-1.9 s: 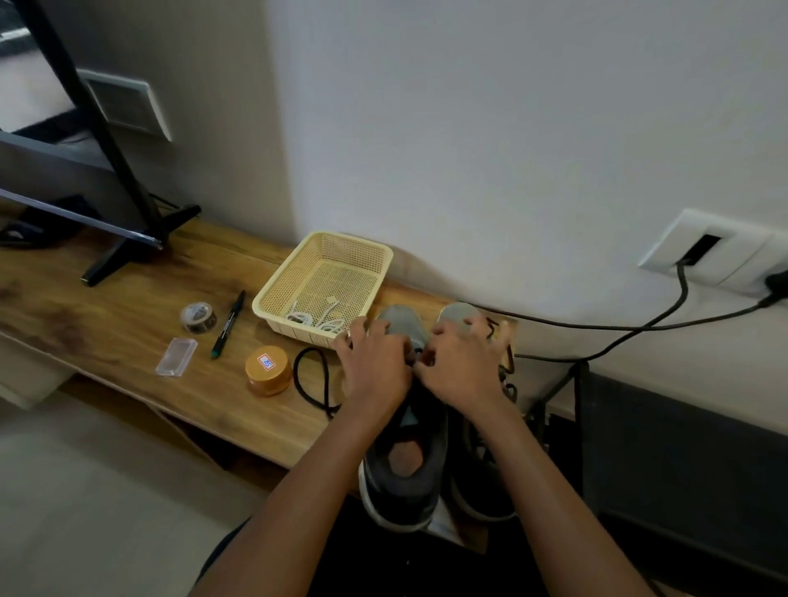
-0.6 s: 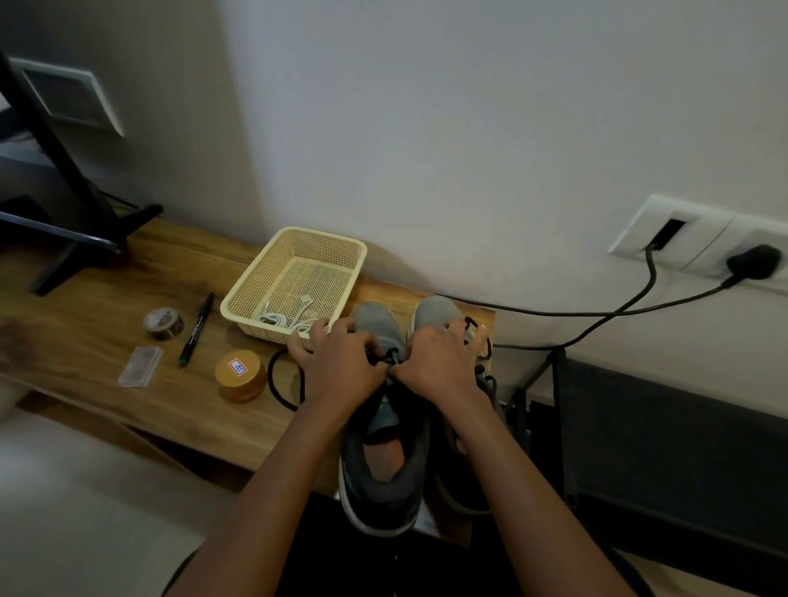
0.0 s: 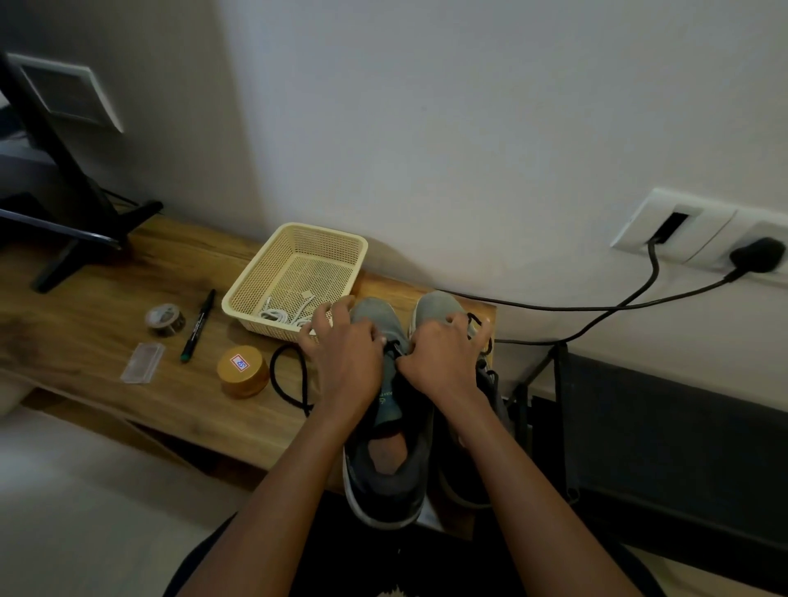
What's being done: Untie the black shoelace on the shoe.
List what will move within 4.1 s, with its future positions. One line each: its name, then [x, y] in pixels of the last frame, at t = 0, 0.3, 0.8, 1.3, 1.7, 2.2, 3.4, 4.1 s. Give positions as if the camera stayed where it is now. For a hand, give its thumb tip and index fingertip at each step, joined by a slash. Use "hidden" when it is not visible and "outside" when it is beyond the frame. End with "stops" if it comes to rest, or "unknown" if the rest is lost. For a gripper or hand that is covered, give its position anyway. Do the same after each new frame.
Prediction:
black shoelace: [392, 350] [375, 343] [390, 352] [355, 342] [388, 350] [378, 341] [389, 352] [386, 351]
left hand: [381, 332]/[376, 330] [321, 305]/[320, 302] [392, 346]/[388, 347] [304, 313]/[305, 294] [388, 349]/[385, 338] [345, 314]/[350, 316] [379, 349]/[378, 356] [380, 348]/[381, 349]
right hand: [408, 349]/[416, 353] [408, 352]/[415, 356] [398, 350]/[413, 356] [406, 351]/[412, 350] [407, 347]/[413, 345] [411, 346]/[419, 349] [400, 350]/[388, 345] [380, 349]/[398, 354]

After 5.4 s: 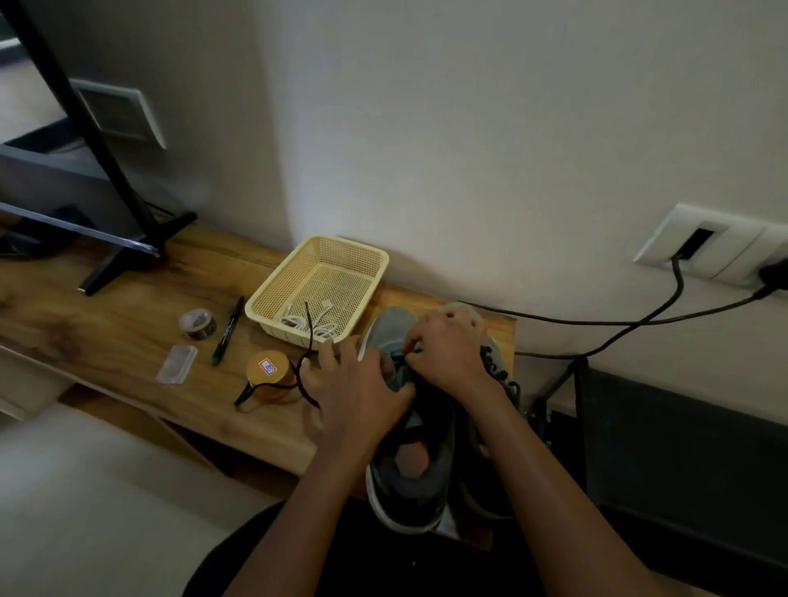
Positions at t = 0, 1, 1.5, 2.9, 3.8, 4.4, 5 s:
black shoelace: [399, 362] [390, 360] [396, 355] [390, 359] [386, 359] [424, 331] [419, 328]
left hand: [409, 375]/[385, 363] [379, 364]/[369, 365] [375, 361]/[370, 366] [378, 362]/[369, 365] [377, 361]/[368, 363] [375, 360]/[368, 365] [411, 347]/[405, 341]
right hand: [407, 345]/[398, 347] [395, 355]/[387, 348] [429, 322]/[437, 319] [399, 356]/[393, 349] [394, 354]/[392, 356] [492, 284]/[487, 284] [430, 326]/[436, 321]

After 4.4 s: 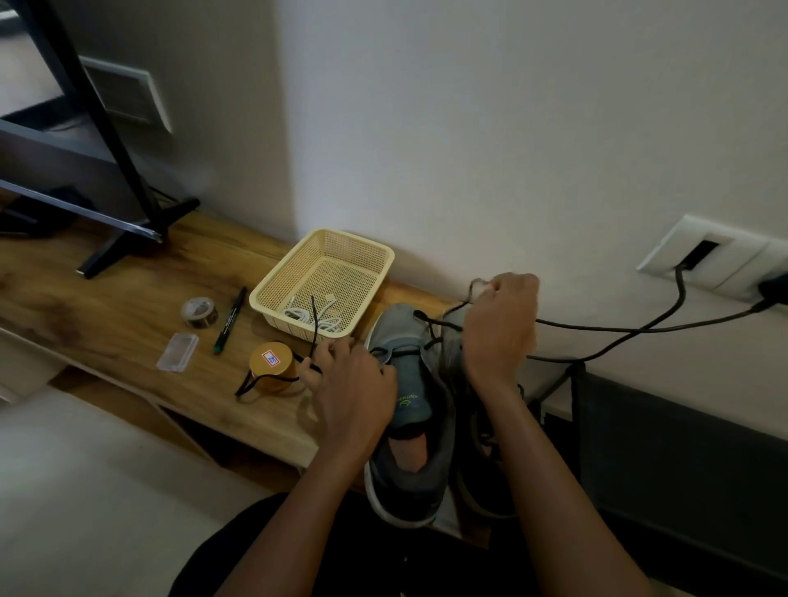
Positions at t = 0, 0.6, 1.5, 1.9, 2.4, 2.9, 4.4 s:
black shoelace: [431, 330] [424, 326] [416, 339] [418, 335] [403, 339] [414, 343] [389, 331]
left hand: [380, 356]/[372, 361] [415, 345]/[410, 339] [381, 327]/[378, 323] [412, 343]/[406, 333] [363, 313]/[355, 307] [408, 340]/[403, 337] [333, 308]/[331, 302]
right hand: [500, 286]/[495, 285] [436, 325]/[442, 320] [436, 350]/[440, 353] [408, 346]/[433, 344] [427, 348]/[435, 350] [418, 342]/[427, 348] [433, 345]/[436, 345]

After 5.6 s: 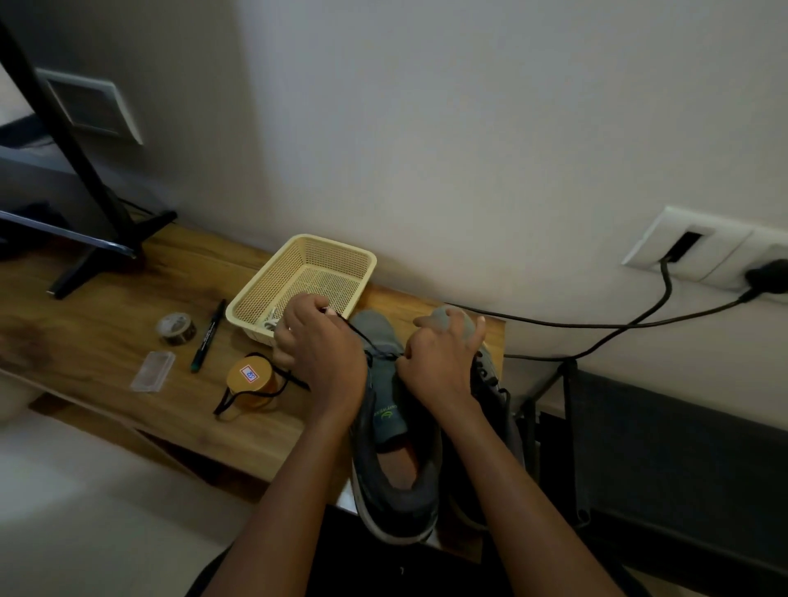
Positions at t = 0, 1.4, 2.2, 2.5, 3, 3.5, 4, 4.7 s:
black shoelace: [367, 342] [309, 343] [343, 344] [328, 336] [386, 316] [362, 306] [401, 308] [380, 308]
left hand: [330, 313]/[323, 297] [389, 350]/[387, 346] [323, 314]/[317, 304] [391, 385]/[363, 360] [369, 373]/[355, 378] [373, 370]/[357, 369] stops
right hand: [406, 351]/[408, 354] [410, 347]/[416, 356] [414, 332]/[410, 337] [389, 349]/[382, 348] [441, 314]/[441, 314] [390, 356]/[383, 350] [466, 313]/[465, 311] [414, 335]/[417, 324]

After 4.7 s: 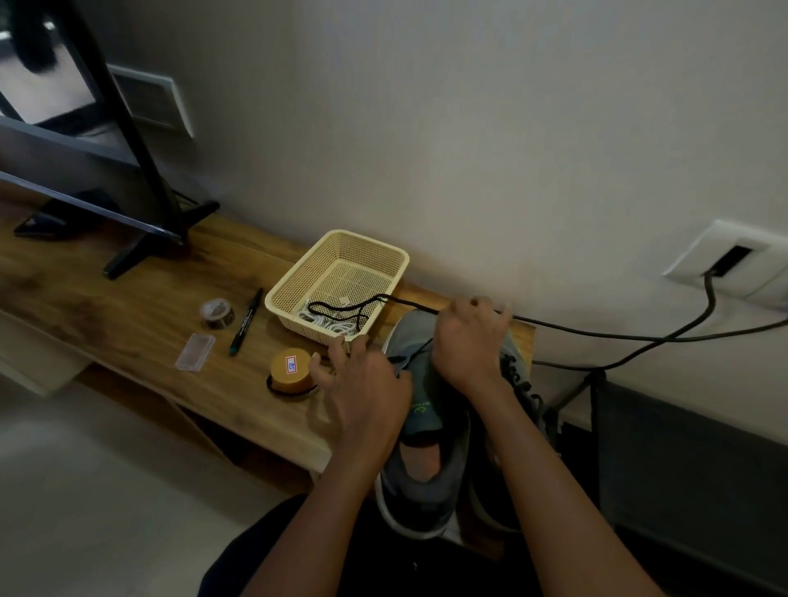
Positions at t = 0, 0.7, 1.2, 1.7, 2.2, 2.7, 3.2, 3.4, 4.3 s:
black shoelace: [412, 305] [410, 303] [441, 314] [414, 305] [437, 315] [418, 307] [415, 306] [420, 309] [422, 315]
left hand: [400, 364]/[390, 367] [402, 364]/[390, 366] [397, 365]/[388, 365] [402, 362]/[387, 361] [395, 361]/[386, 362] [398, 360]/[387, 361] [400, 359]/[388, 361] [399, 359]/[387, 359] [430, 331]/[422, 300]
right hand: [445, 334]/[448, 323] [421, 345]/[417, 345] [506, 320]/[510, 308] [424, 345]/[421, 346] [489, 319]/[488, 304] [445, 332]/[448, 331] [442, 328]/[436, 322] [440, 343]/[436, 343] [431, 328]/[424, 327]

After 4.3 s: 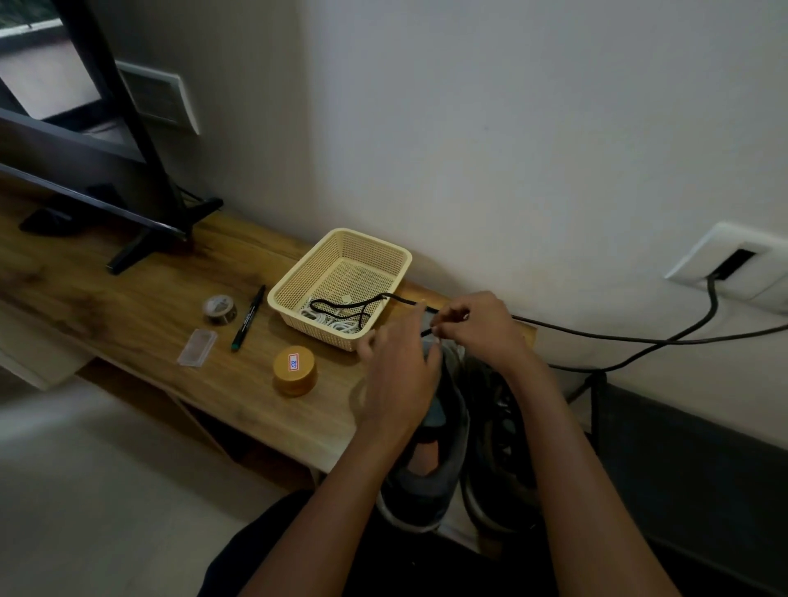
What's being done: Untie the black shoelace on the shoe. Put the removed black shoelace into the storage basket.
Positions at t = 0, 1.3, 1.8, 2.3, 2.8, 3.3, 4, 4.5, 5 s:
black shoelace: [425, 314] [498, 293] [446, 297] [431, 265] [417, 299] [444, 315] [426, 413] [429, 419] [425, 411]
left hand: [433, 330]/[425, 299] [464, 287]/[467, 320] [418, 245]/[447, 249] [350, 202]/[393, 209] [254, 262]/[279, 272] [404, 272]/[439, 294] [420, 418]/[413, 433] [396, 435]/[381, 433] [403, 423]/[410, 426]
right hand: [433, 327]/[427, 326] [647, 258]/[647, 233] [537, 303]/[524, 296] [442, 296]/[432, 263] [499, 297]/[488, 285] [456, 256]/[435, 239] [429, 405]/[422, 400] [460, 425]/[451, 397] [423, 437]/[419, 445]

